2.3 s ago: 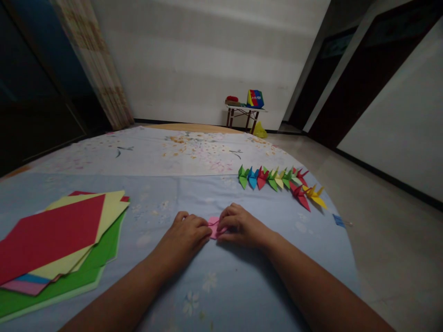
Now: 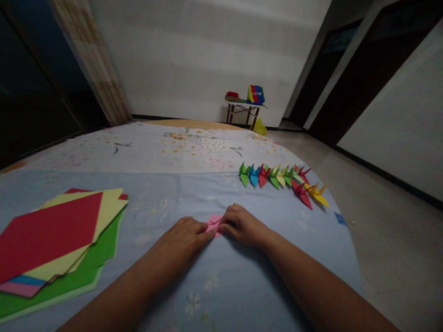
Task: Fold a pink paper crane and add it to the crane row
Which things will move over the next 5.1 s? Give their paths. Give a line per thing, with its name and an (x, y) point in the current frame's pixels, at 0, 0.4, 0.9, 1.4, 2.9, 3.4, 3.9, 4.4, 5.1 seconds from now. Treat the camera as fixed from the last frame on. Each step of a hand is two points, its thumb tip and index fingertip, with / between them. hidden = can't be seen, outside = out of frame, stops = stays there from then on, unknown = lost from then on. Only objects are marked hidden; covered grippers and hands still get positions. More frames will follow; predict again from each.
left hand: (210, 243)/(219, 237) (200, 244)/(217, 233) (200, 253)/(216, 235) (199, 254)/(215, 236) (195, 246)/(215, 233) (195, 246)/(206, 235) (204, 254)/(215, 234) (212, 250)/(217, 234) (206, 229)/(207, 227)
right hand: (220, 229)/(221, 229) (219, 228)/(223, 229) (220, 228)/(222, 229) (220, 228)/(224, 230) (220, 229)/(226, 202) (220, 230)/(225, 202) (227, 226)/(229, 202) (221, 225)/(222, 216) (218, 231)/(216, 214)

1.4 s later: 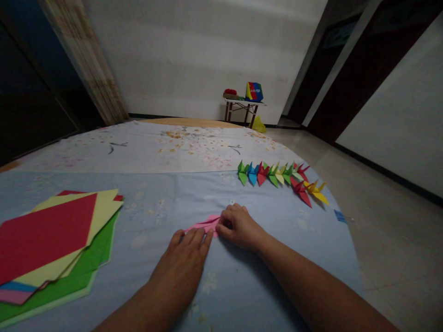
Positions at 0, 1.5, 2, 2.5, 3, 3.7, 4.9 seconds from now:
left hand: (196, 255)/(213, 237) (192, 247)/(213, 233) (193, 248)/(204, 235) (201, 255)/(213, 235) (210, 251)/(215, 235) (203, 230)/(204, 228) (204, 246)/(210, 244)
right hand: (218, 228)/(222, 230) (219, 229)/(224, 201) (218, 230)/(223, 201) (225, 226)/(227, 201) (219, 225)/(221, 216) (216, 232)/(214, 214) (215, 241)/(217, 237)

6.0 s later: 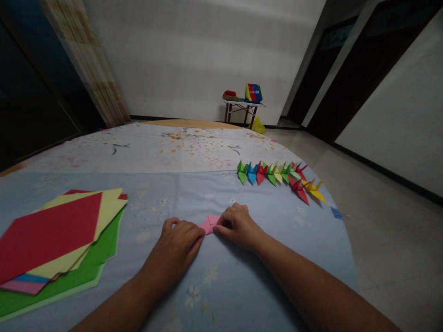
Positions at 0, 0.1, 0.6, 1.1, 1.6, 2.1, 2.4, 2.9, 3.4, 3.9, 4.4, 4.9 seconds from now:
pink origami paper: (210, 225) (210, 225) (209, 226) (202, 214) (204, 219) (206, 218) (203, 216) (204, 215) (203, 212) (205, 212) (208, 213) (210, 214)
left hand: (200, 240)/(207, 239) (200, 241)/(207, 241) (194, 229)/(195, 229) (202, 215)/(200, 209) (211, 228)/(214, 217) (200, 214)/(193, 205) (204, 217)/(195, 212) (204, 219)/(198, 204) (202, 216)/(197, 200) (202, 216)/(202, 203) (204, 219)/(202, 204) (209, 221)/(199, 200)
right hand: (215, 229)/(220, 230) (214, 230)/(220, 229) (218, 238)/(220, 232) (217, 219)/(218, 220) (216, 224)/(212, 213) (220, 216)/(214, 211) (215, 222)/(212, 217) (215, 221)/(213, 210) (215, 224)/(212, 219) (215, 220)/(214, 221) (215, 224)/(216, 224) (219, 217)/(219, 220)

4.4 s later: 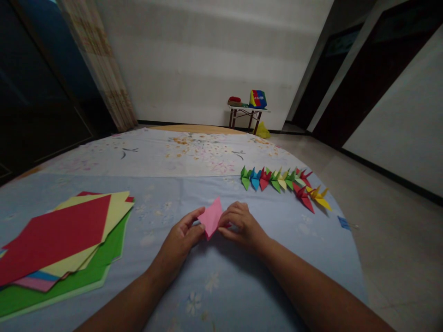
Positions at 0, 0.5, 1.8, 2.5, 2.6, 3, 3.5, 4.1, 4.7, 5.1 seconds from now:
left hand: (207, 224)/(205, 209) (212, 226)/(203, 205) (218, 221)/(212, 200) (216, 225)/(214, 213) (214, 225)/(214, 214) (216, 217)/(213, 213) (214, 220)/(206, 204) (211, 212)/(202, 203) stops
right hand: (218, 230)/(218, 229) (221, 223)/(222, 226) (220, 235)/(215, 213) (222, 227)/(211, 216) (223, 226)/(211, 216) (220, 210)/(220, 213) (214, 213)/(222, 220) (216, 216)/(214, 218) (217, 214)/(213, 211) (220, 209)/(214, 212)

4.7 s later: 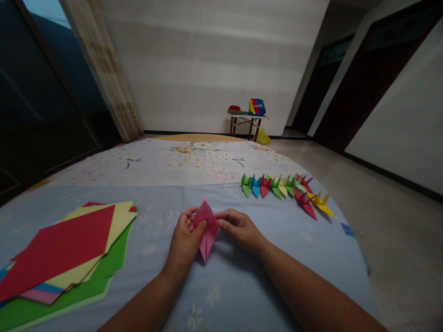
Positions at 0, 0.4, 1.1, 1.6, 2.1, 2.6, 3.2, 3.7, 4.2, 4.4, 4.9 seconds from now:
pink origami paper: (206, 230) (208, 231) (210, 231) (208, 231) (213, 233) (212, 236) (214, 238) (211, 244) (214, 246) (213, 244) (214, 241)
left hand: (209, 218)/(199, 209) (212, 219)/(201, 210) (214, 223)/(204, 211) (212, 222)/(202, 210) (220, 227)/(210, 210) (221, 234)/(213, 212) (221, 240)/(216, 215) (216, 249)/(216, 218) (214, 254)/(221, 224) (215, 251)/(220, 221) (217, 246)/(218, 216)
right hand: (218, 223)/(214, 220) (221, 218)/(215, 221) (224, 212)/(217, 217) (216, 225)/(214, 221) (218, 223)/(222, 224) (216, 225)/(217, 223) (219, 223)/(219, 219) (232, 224)/(220, 218) (229, 233)/(226, 232) (228, 227)/(221, 216) (223, 221)/(223, 219)

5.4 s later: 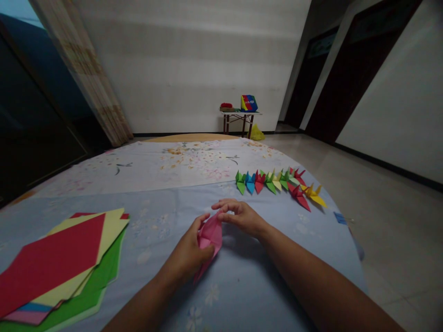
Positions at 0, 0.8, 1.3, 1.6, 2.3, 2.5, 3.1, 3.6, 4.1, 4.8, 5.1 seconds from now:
pink origami paper: (210, 240) (210, 241) (211, 241) (211, 241) (207, 238) (203, 234) (210, 227) (213, 226) (212, 228) (212, 234) (214, 236)
left hand: (213, 246)/(213, 215) (214, 245)/(213, 215) (214, 246)/(213, 216) (214, 247)/(215, 216) (213, 241)/(210, 213) (211, 233)/(204, 209) (201, 213)/(204, 203) (211, 223)/(212, 221) (211, 226)/(208, 227) (211, 229)/(203, 218) (211, 237)/(210, 234)
right hand: (218, 218)/(218, 218) (217, 221)/(222, 227) (217, 222)/(222, 224) (217, 219)/(221, 221) (218, 209)/(217, 204) (211, 224)/(214, 219) (215, 220)/(219, 220) (215, 219)/(220, 218) (212, 221)/(218, 220) (211, 232)/(213, 218) (215, 233)/(213, 215)

